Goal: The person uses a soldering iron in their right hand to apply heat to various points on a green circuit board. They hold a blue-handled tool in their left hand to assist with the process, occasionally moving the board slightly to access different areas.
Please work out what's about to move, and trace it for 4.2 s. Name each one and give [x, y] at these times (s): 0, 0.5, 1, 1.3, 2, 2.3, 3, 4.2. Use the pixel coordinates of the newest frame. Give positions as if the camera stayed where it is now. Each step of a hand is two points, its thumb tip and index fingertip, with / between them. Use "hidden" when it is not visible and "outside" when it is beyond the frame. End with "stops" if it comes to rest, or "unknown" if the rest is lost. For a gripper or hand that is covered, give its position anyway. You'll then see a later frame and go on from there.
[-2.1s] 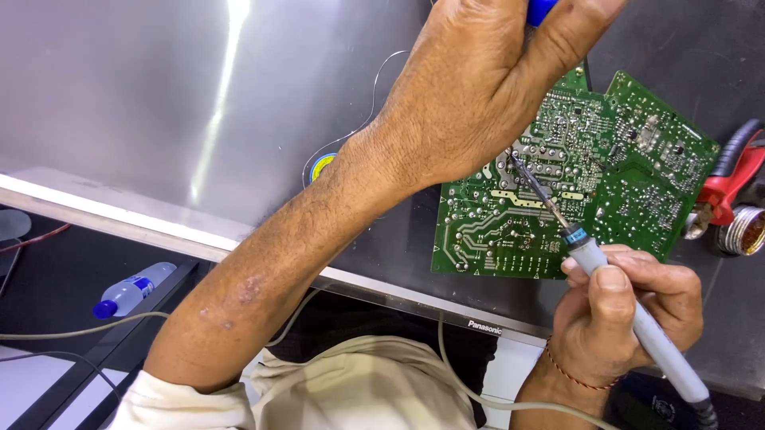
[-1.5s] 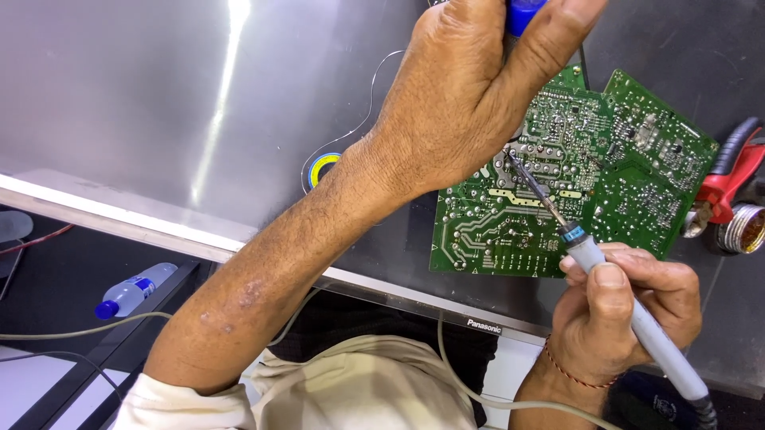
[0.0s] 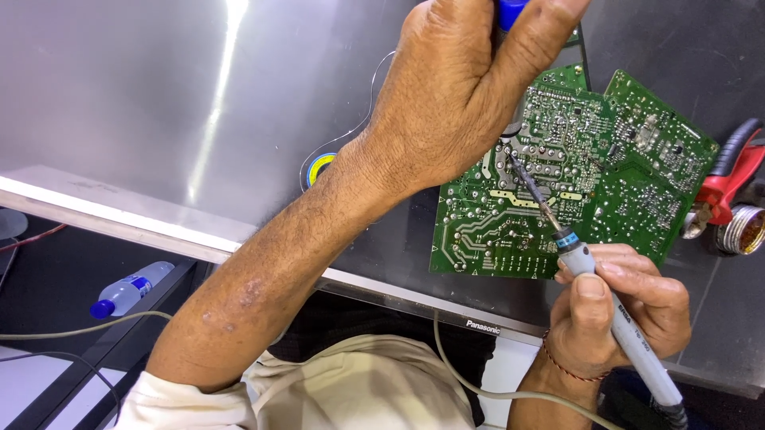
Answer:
grey soldering iron: [605, 299] [607, 299] [607, 299] [608, 302] [606, 301] [603, 298] [618, 296] [665, 179]
blue desoldering pump: [510, 17] [521, 28] [531, 29] [509, 56] [504, 20] [506, 20] [504, 19] [509, 27]
left hand: [563, 5]/[526, 22] [580, 23]/outside [585, 33]/outside outside/[536, 20] [558, 8]/[512, 32] [561, 6]/[517, 29] [559, 8]/[522, 25] [561, 19]/[534, 27]
right hand: [591, 275]/[609, 276] [590, 273]/[610, 275] [590, 272]/[610, 274] [594, 278]/[614, 277] [592, 276]/[610, 277] [588, 272]/[608, 274] [608, 274]/[624, 273] [689, 171]/[678, 165]

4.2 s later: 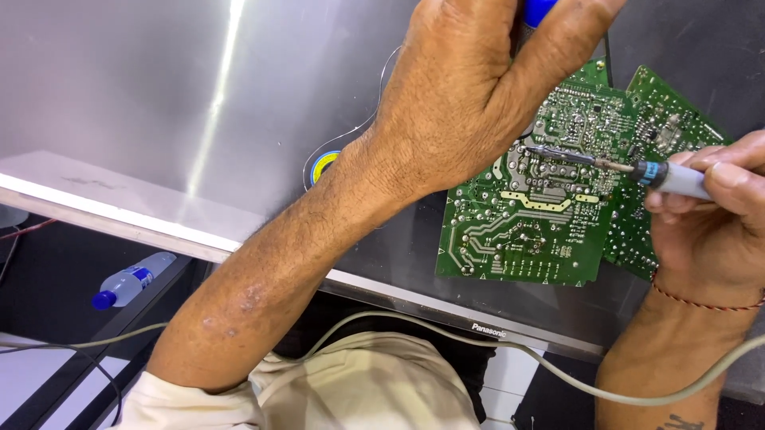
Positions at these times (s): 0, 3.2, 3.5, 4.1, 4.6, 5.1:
grey soldering iron: [687, 182] [723, 226] [711, 277] [676, 279] [662, 286] [667, 280]
blue desoldering pump: [534, 14] hidden outside outside outside outside
right hand: [715, 174]/[703, 167] [735, 227]/[738, 226] [702, 246]/[703, 248] [652, 249]/[658, 246] [641, 256]/[649, 255] [676, 264]/[671, 253]

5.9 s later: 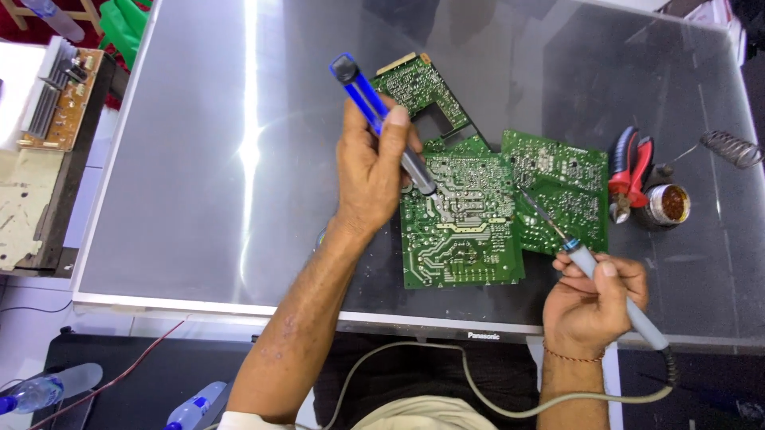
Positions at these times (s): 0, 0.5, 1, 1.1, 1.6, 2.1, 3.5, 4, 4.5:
grey soldering iron: [600, 277] [608, 292] [582, 279] [586, 283] [624, 250] [607, 278] [599, 239] [608, 212] [599, 200]
blue desoldering pump: [380, 127] [385, 127] [376, 129] [382, 129] [379, 128] [386, 140] [381, 132] [408, 145] [388, 100]
left hand: [399, 111]/[399, 114] [400, 119]/[401, 114] [392, 118]/[392, 108] [395, 120]/[394, 110] [396, 115]/[395, 115] [402, 122]/[404, 122] [395, 120]/[399, 114] [407, 119]/[413, 126] [398, 80]/[400, 82]
right hand: [602, 267]/[601, 265] [608, 281]/[604, 277] [585, 266]/[580, 251] [586, 268]/[583, 254] [620, 227]/[611, 240] [612, 253]/[601, 242] [579, 220]/[580, 222] [584, 190]/[582, 196] [576, 188]/[571, 188]

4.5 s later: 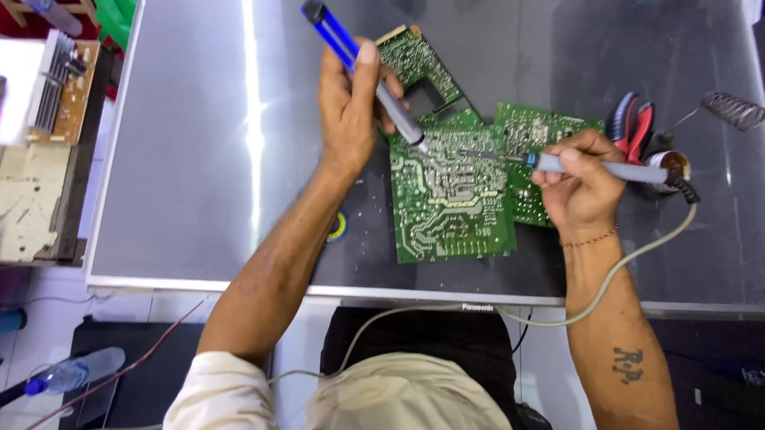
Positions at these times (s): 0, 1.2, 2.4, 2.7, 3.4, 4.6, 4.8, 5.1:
grey soldering iron: [583, 167] [555, 174] stops
blue desoldering pump: [362, 75] [371, 81] [373, 84] [371, 82] [369, 81] [367, 81] [369, 82] [343, 73]
left hand: [369, 54]/[374, 56] [385, 68]/[385, 66] [386, 69]/[386, 68] [386, 68]/[386, 67] [384, 69]/[384, 66] [383, 68]/[383, 66] [384, 70]/[383, 67] [355, 48]/[355, 64]
right hand: [560, 157]/[555, 157] [533, 160]/[530, 161] [531, 161]/[529, 158] [530, 162]/[529, 157] [534, 164]/[533, 160] stops

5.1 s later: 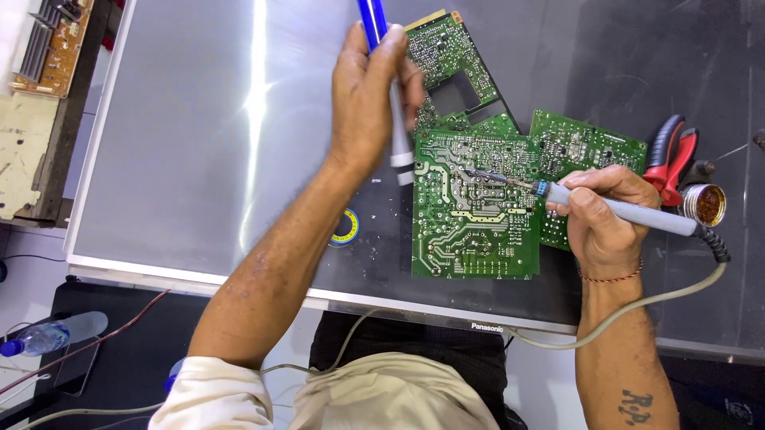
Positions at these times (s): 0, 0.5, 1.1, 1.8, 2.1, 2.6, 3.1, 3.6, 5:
grey soldering iron: [598, 203] [594, 203] [550, 271] [511, 285] [514, 286] [507, 288] [514, 286] [526, 284] [527, 289]
blue desoldering pump: [382, 60] [412, 115] [419, 121] [418, 124] [418, 124] [419, 123] [420, 123] [420, 125] [410, 88]
left hand: [402, 32]/[398, 49] [448, 130]/[418, 117] [445, 129]/[420, 129] [439, 134]/[424, 131] [440, 134]/[425, 132] [443, 136]/[425, 135] [440, 138]/[425, 134] [440, 137]/[426, 133] [457, 78]/[426, 92]
right hand: [576, 190]/[574, 186] [576, 191]/[574, 186] [519, 247]/[531, 244] [489, 260]/[499, 259] [493, 260]/[502, 260] [486, 262]/[495, 260] [494, 260]/[502, 259] [503, 256]/[513, 257] [501, 260]/[513, 258]

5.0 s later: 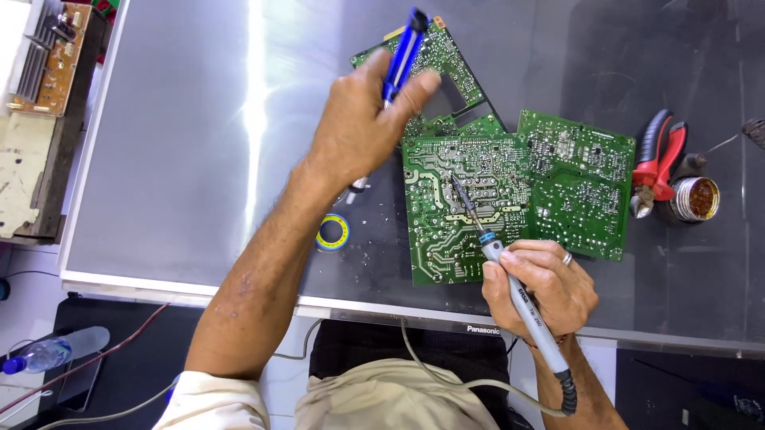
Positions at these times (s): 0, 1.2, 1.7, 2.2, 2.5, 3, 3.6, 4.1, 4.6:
blue desoldering pump: [390, 96] [405, 78] [417, 85] [412, 85] [342, 61] [363, 76] [403, 80] [423, 90] [422, 90]
left hand: [435, 83]/[407, 98] [437, 80]/[419, 61] [446, 89]/[431, 69] [435, 78]/[426, 63] [302, 12]/[364, 51] [350, 35]/[396, 27] [436, 75]/[422, 52] [444, 92]/[448, 77] [444, 95]/[450, 81]

